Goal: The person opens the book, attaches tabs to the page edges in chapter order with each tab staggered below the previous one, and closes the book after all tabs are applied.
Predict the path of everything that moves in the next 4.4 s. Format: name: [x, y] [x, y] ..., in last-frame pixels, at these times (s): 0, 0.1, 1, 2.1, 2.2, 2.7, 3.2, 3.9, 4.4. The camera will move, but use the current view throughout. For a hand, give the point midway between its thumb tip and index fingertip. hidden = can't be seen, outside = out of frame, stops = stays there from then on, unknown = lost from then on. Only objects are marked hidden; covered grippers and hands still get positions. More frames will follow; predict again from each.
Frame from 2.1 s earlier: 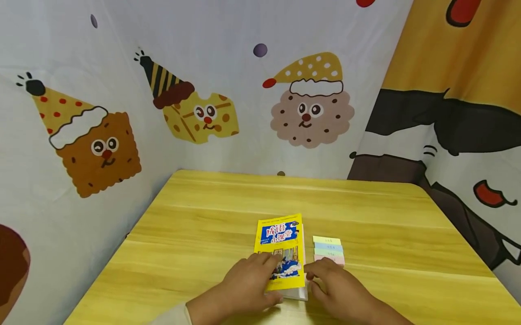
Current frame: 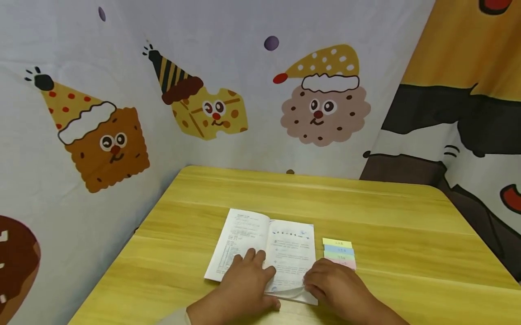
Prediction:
left hand: [277, 290] [276, 288] [272, 285] [267, 278] [272, 282] [278, 283] stops

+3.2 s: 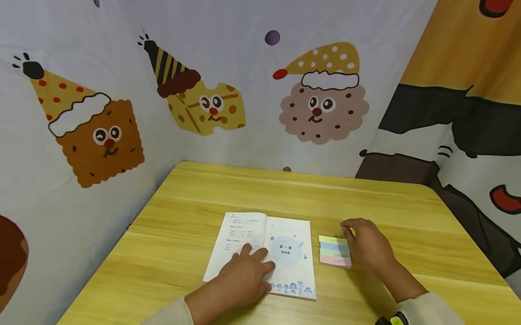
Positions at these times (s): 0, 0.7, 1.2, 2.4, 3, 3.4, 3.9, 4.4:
pink sticky tab: [335, 260] [335, 260] [335, 260] [328, 260] [332, 258] [334, 248] [323, 224] [314, 222]
right hand: [344, 231] [341, 244] [334, 261] [336, 260] [338, 254] [338, 246] [320, 223] [311, 223]

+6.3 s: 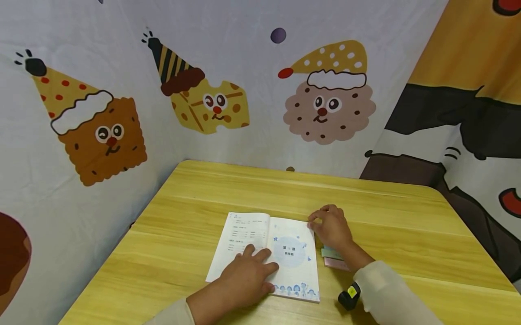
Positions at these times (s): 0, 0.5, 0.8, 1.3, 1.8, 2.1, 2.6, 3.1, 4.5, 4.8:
pink sticky tab: [318, 225] [318, 227] [317, 226] [317, 227] [227, 212] stops
left hand: [278, 280] [278, 282] [278, 281] [278, 282] [281, 288] [280, 284] [276, 273] [279, 284] [279, 283] [267, 245]
right hand: [311, 223] [310, 232] [314, 229] [313, 234] [334, 245] [331, 283] [311, 297] [311, 290] stops

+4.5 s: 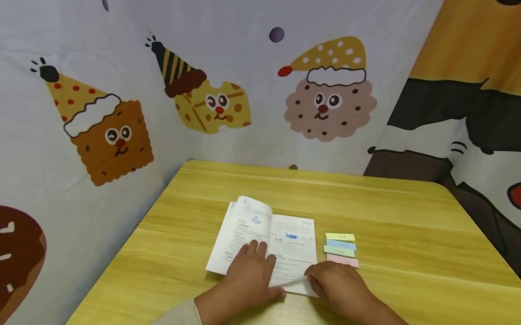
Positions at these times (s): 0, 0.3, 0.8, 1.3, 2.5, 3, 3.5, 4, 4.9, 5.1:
left hand: [279, 277] [267, 240] [249, 245] [262, 260] [258, 257] [271, 264] [275, 262] [261, 241] [267, 247] [265, 246]
right hand: [310, 281] [310, 281] [310, 282] [310, 283] [309, 290] [297, 267] [306, 281] [300, 282] [299, 280] [300, 288]

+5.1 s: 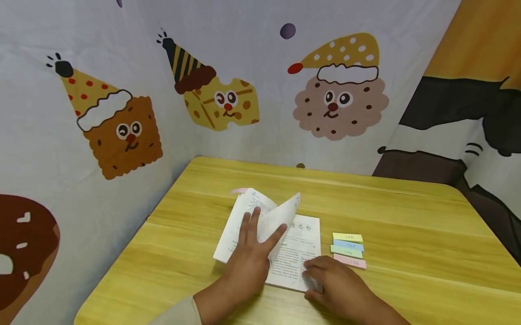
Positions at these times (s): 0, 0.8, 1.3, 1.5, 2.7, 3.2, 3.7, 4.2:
left hand: [273, 244] [283, 274] [283, 261] [287, 273] [284, 249] [286, 256] [285, 258] [281, 262]
right hand: [307, 287] [320, 280] [318, 270] [318, 271] [309, 279] [308, 266] [317, 280] [313, 272]

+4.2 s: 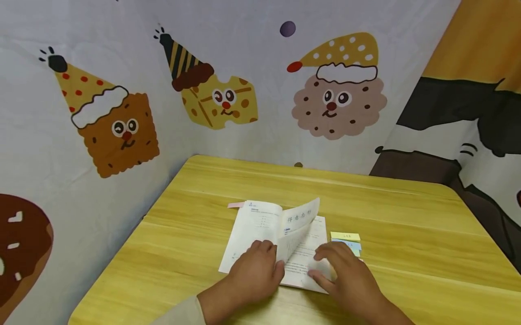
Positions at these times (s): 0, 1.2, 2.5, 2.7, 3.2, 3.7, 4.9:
right hand: [312, 271] [320, 265] [315, 276] [318, 289] [315, 271] [319, 271] [323, 254]

